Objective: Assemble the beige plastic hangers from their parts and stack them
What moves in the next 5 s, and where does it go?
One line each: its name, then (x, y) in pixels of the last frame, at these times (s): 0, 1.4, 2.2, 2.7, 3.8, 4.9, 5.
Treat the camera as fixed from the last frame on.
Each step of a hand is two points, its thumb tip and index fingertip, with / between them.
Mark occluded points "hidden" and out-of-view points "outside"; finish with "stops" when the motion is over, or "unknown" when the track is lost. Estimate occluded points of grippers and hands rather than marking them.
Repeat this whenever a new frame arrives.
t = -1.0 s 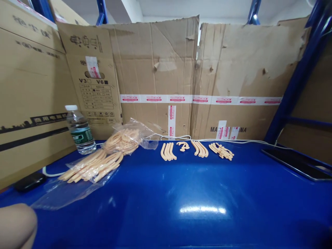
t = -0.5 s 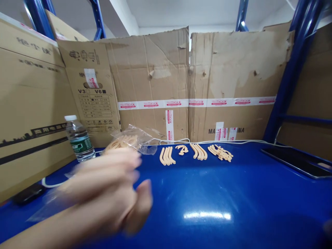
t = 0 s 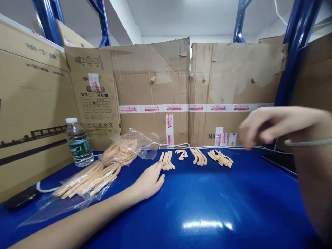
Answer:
beige plastic hanger arm: (161, 158) (164, 155) (179, 166) (164, 171) (165, 181) (162, 169) (162, 168)
beige plastic hanger hook: (182, 152) (179, 138) (187, 151) (194, 159) (190, 163) (182, 162) (182, 161)
left hand: (162, 174)/(167, 165) (168, 172)/(175, 172) (179, 179)/(174, 165) (180, 181)/(172, 177) (181, 185)/(173, 188) (184, 184)/(177, 178) (183, 183)/(179, 177)
right hand: (227, 123)/(228, 145) (178, 145)/(178, 145) (188, 166)/(191, 162) (185, 173)/(187, 170) (183, 178)/(186, 177) (195, 155)/(191, 155) (197, 160)/(193, 157)

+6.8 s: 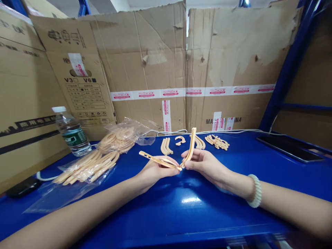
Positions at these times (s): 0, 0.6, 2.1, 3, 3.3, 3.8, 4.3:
beige plastic hanger arm: (158, 160) (161, 158) (159, 155) (162, 154) (163, 154) (167, 151) (171, 167)
beige plastic hanger hook: (170, 160) (172, 160) (172, 154) (178, 147) (179, 146) (184, 135) (184, 150)
beige plastic hanger arm: (191, 150) (190, 151) (191, 149) (189, 150) (189, 149) (201, 150) (200, 161)
left hand: (181, 173)/(180, 168) (181, 172)/(179, 167) (178, 171)/(177, 166) (180, 170)/(177, 165) (180, 169)/(177, 164) (161, 148)/(161, 146) (166, 166)/(168, 164)
right hand: (184, 165)/(182, 156) (183, 170)/(178, 158) (183, 166)/(179, 155) (180, 167)/(182, 163) (180, 165)/(182, 160) (207, 151)/(207, 148) (207, 163)/(207, 161)

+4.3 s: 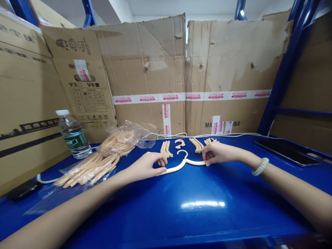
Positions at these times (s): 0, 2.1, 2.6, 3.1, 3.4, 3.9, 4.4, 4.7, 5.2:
beige plastic hanger arm: (162, 149) (162, 149) (162, 149) (162, 149) (162, 149) (161, 148) (158, 146) (165, 144) (169, 152)
beige plastic hanger hook: (180, 141) (180, 141) (180, 141) (180, 141) (180, 141) (180, 140) (180, 125) (182, 136) (194, 140)
right hand: (206, 166)/(207, 164) (205, 163)/(205, 163) (205, 163)/(205, 163) (198, 148)/(195, 149) (189, 145)/(184, 143) (183, 142)/(181, 143) (183, 134)/(182, 132) (186, 146)/(186, 146) (189, 158)/(189, 151)

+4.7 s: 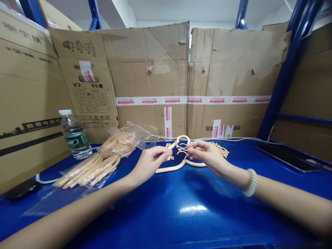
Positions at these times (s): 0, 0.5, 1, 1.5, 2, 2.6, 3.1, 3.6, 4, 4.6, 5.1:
beige plastic hanger arm: (171, 147) (174, 156) (166, 172) (164, 175) (164, 175) (164, 172) (162, 168) (163, 166) (161, 163) stops
beige plastic hanger hook: (185, 139) (197, 143) (189, 155) (186, 157) (187, 156) (186, 157) (189, 155) (188, 156) (184, 153) (179, 155) (174, 158)
left hand: (169, 154)/(173, 157) (180, 170)/(175, 161) (184, 180)/(174, 179) (183, 180)/(171, 181) (183, 181)/(171, 182) (183, 182)/(170, 181) (182, 177)/(172, 174) (185, 179)/(177, 174) (185, 173)/(180, 169) (184, 176)/(179, 171) (185, 177)/(179, 172)
right hand: (188, 150)/(188, 149) (191, 162)/(191, 154) (187, 173)/(185, 174) (186, 175)/(186, 174) (182, 178)/(186, 174) (179, 179)/(185, 175) (181, 173)/(186, 172) (183, 170)/(183, 171) (199, 150)/(198, 152) (196, 152)/(195, 155) (204, 138)/(201, 138)

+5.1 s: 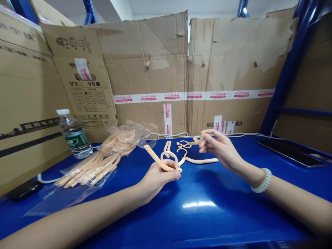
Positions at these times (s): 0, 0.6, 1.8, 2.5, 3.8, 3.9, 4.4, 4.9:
beige plastic hanger arm: (177, 165) (177, 165) (177, 165) (177, 165) (177, 165) (177, 165) (174, 171) (174, 166)
beige plastic hanger arm: (159, 162) (161, 162) (169, 162) (168, 160) (169, 157) (171, 160) (174, 166) (174, 163)
beige plastic hanger hook: (173, 156) (174, 157) (179, 163) (180, 158) (188, 144) (189, 145) (188, 151) (187, 149)
beige plastic hanger arm: (196, 142) (195, 141) (193, 159) (191, 156) (202, 159) (202, 161) (201, 162) (199, 161)
left hand: (185, 174)/(179, 170) (185, 176)/(177, 171) (186, 182)/(182, 172) (186, 180)/(183, 168) (162, 150)/(160, 150) (164, 153)/(161, 153) (171, 171)/(174, 166) (166, 165)/(169, 168)
right hand: (204, 134)/(202, 135) (191, 155)/(191, 149) (186, 180)/(184, 173) (183, 178)/(187, 173) (210, 159)/(210, 160) (211, 162)/(211, 162) (212, 165)/(209, 163) (207, 165)/(206, 162)

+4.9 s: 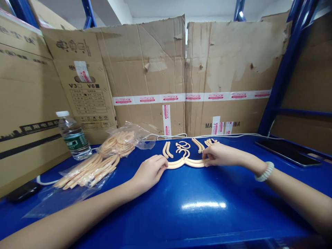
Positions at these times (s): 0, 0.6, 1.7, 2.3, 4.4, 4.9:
right hand: (205, 165)/(205, 162) (204, 161)/(204, 160) (212, 163)/(207, 159) stops

